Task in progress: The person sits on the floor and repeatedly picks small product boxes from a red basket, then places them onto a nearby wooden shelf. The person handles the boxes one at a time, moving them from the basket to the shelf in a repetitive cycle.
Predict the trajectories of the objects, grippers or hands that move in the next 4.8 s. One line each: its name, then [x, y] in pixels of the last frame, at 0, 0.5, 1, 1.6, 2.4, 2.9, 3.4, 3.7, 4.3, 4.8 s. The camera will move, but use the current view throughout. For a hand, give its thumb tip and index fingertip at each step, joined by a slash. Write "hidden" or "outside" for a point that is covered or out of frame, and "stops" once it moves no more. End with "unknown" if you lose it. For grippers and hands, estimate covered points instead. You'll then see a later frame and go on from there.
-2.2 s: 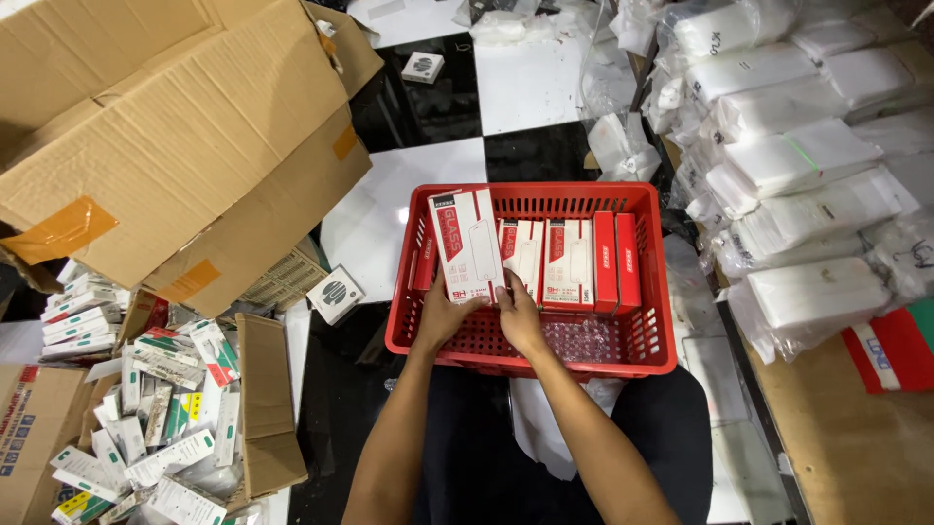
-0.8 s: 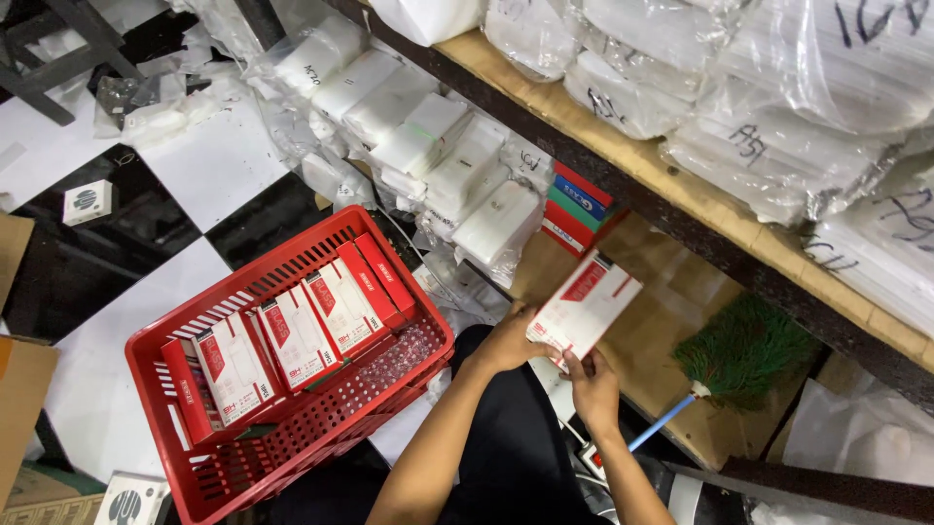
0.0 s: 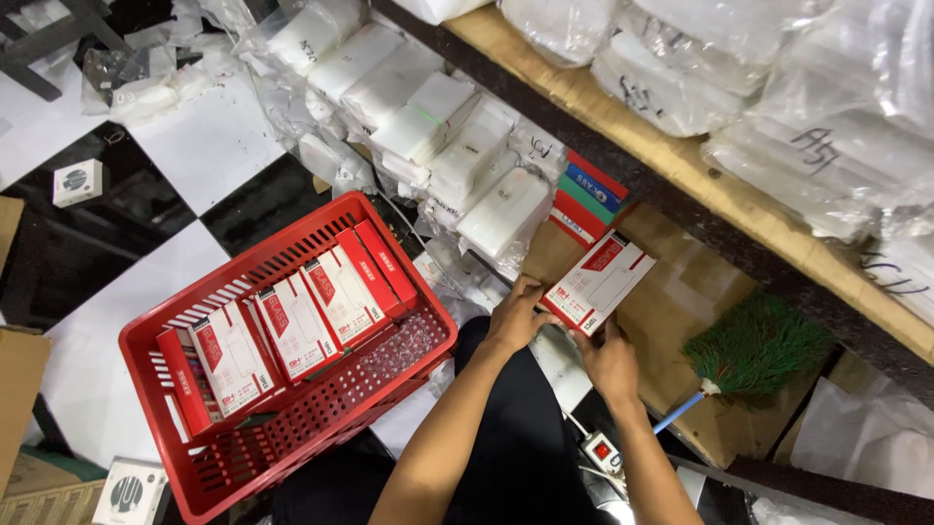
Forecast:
red and white screen protector box: [232, 357] [232, 357] [232, 357] [232, 357] [226, 344] [243, 339] [296, 316] [308, 316] [317, 313] [417, 270]
left hand: [556, 319]/[548, 292] [546, 319]/[541, 286] [349, 335]/[343, 316] [222, 405]/[198, 395] [238, 396]/[200, 400] [245, 395]/[210, 388] [284, 402]/[221, 360] [300, 398]/[247, 354] [300, 395]/[248, 352] [373, 369]/[342, 319]
right hand: [569, 334]/[600, 325] [566, 329]/[595, 332] [368, 324]/[376, 309] [239, 389]/[258, 371] [233, 374]/[248, 347] [233, 378]/[253, 360] [304, 364]/[306, 335] [318, 361]/[319, 331] [318, 359]/[322, 330] [407, 341]/[413, 317]

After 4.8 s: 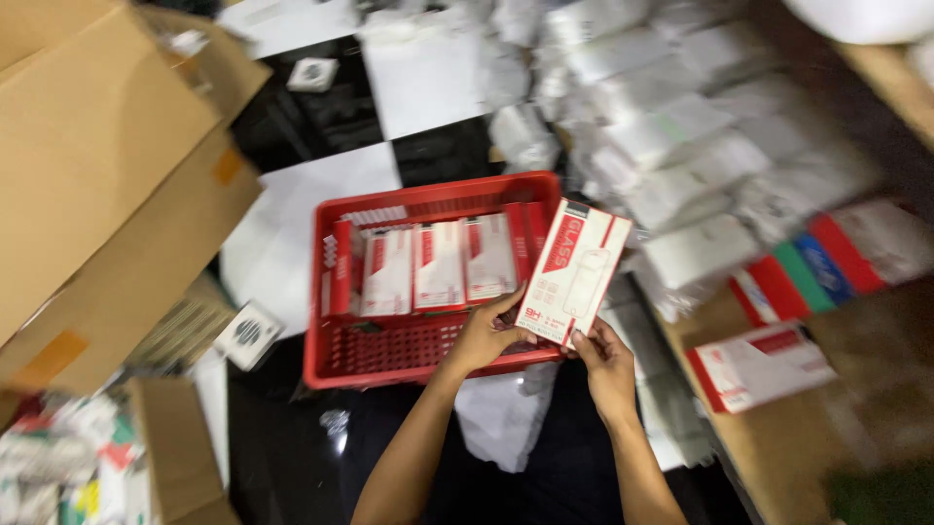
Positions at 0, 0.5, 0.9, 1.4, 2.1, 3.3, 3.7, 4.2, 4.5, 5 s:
red and white screen protector box: [574, 273] [740, 372] [749, 364] [766, 363] [772, 377] stops
red and white screen protector box: [341, 268] [341, 268] [341, 268] [341, 268] [341, 268] [341, 268] [354, 273] [364, 273] [383, 261] [389, 255]
left hand: [540, 346]/[531, 289] [692, 404]/[717, 354] [725, 384]/[733, 345] [749, 373]/[747, 331] [702, 357]/[721, 322] [364, 321]/[333, 301] [354, 314]/[334, 297] [358, 310]/[332, 299] [366, 305]/[340, 278] [368, 306]/[343, 272]
right hand: [576, 336]/[585, 316] [734, 432]/[728, 419] [760, 408]/[754, 406] [760, 390]/[776, 401] [724, 378]/[790, 380] [377, 325]/[382, 317] [356, 300]/[370, 308] [377, 302]/[391, 299] [407, 292]/[406, 272] [415, 290]/[413, 263]

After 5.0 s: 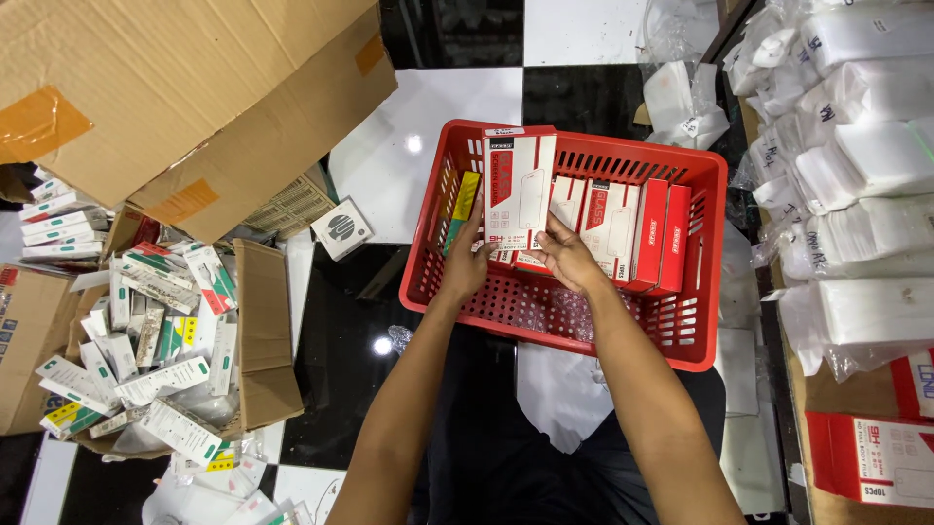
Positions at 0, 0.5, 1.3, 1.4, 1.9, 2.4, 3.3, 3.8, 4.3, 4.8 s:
red and white screen protector box: [518, 190] [514, 187] [520, 188] [536, 196] [699, 262] [869, 419] [878, 444] [879, 445] [877, 450] [875, 468]
left hand: [494, 240]/[480, 196] [492, 239]/[479, 194] [500, 245]/[489, 199] [515, 252]/[506, 206] [679, 313]/[700, 266] [890, 449]/outside outside outside/[883, 449] outside/[895, 458] [831, 387]/[837, 362]
right hand: [539, 236]/[543, 206] [544, 236]/[549, 208] [551, 241]/[560, 213] [566, 247]/[576, 222] [736, 341]/[759, 321] [885, 499]/[891, 488] [929, 518]/outside outside [916, 511]/outside [869, 464]/outside

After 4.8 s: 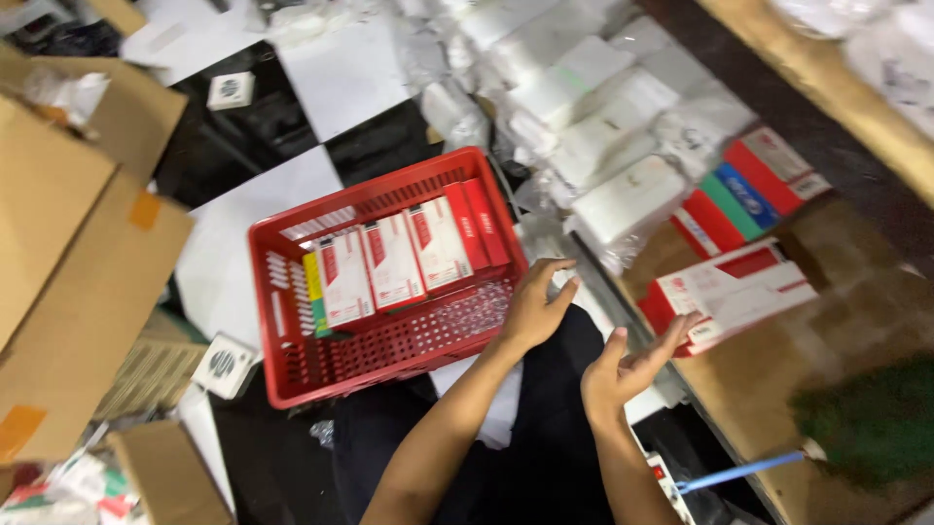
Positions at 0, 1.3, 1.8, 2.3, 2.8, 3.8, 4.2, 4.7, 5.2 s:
red and white screen protector box with open flap: [344, 277] [318, 309] [308, 307] [295, 287] [302, 288] [365, 297] [372, 310] [370, 311] [377, 303]
left hand: [576, 283]/[573, 263] [327, 332]/[317, 344] [306, 321]/[313, 339] [299, 324]/[290, 322] [308, 324]/[302, 312] [355, 307]/[320, 282] [359, 314]/[358, 305] [357, 312]/[354, 317] [363, 307]/[335, 290]
right hand: [617, 324]/[680, 312] [332, 316]/[355, 315] [333, 324]/[354, 320] [321, 303]/[328, 286] [327, 298]/[331, 283] [384, 292]/[379, 253] [383, 305]/[382, 286] [376, 305]/[393, 298] [386, 301]/[400, 255]

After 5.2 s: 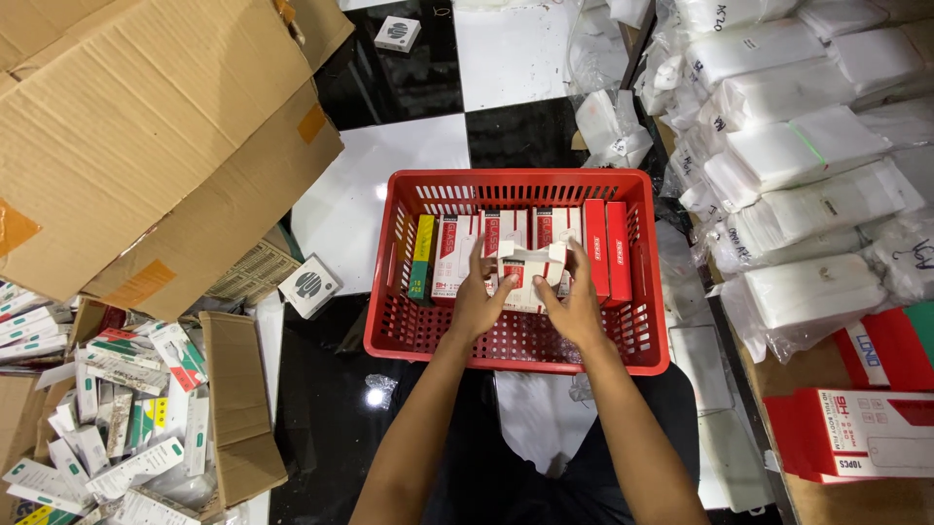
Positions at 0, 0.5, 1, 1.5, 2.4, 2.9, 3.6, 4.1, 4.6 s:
red and white screen protector box with open flap: [528, 277] [523, 269] [560, 250] [747, 315] outside outside outside [877, 443] [877, 443]
left hand: [516, 276]/[488, 249] [509, 292]/[498, 268] [528, 280]/[518, 245] [684, 323]/[690, 290] outside outside/[906, 437] [900, 424]/[890, 392] [686, 322]/[693, 296] [476, 268]/[476, 245]
right hand: [539, 280]/[571, 240] [543, 299]/[551, 274] [572, 294]/[584, 265] [714, 366]/[734, 345] outside/[921, 496] outside/[928, 476] outside [760, 358]/[800, 343] [495, 276]/[502, 254]

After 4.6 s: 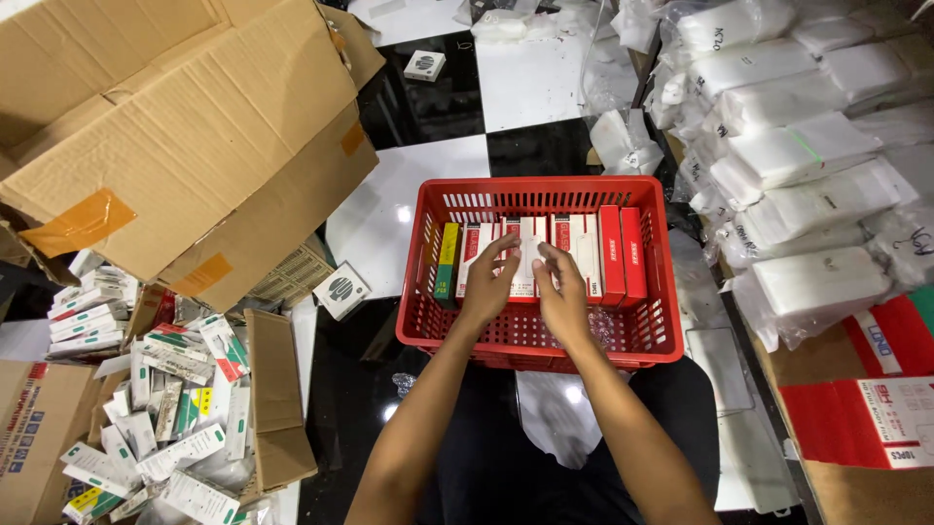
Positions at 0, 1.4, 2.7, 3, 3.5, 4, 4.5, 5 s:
red and white screen protector box: [525, 255] [506, 258] [517, 257] [518, 248] [529, 241] [665, 227] [880, 323] outside
left hand: [520, 256]/[518, 237] [502, 275]/[488, 276] [497, 269]/[493, 264] [494, 259]/[494, 254] [505, 255]/[502, 246] [636, 243]/[632, 217] [824, 314]/[837, 284] outside
right hand: [538, 262]/[543, 244] [526, 266]/[534, 265] [528, 268]/[536, 248] [534, 257]/[542, 241] [550, 255]/[562, 237] [688, 256]/[713, 237] [876, 367]/[923, 364] outside

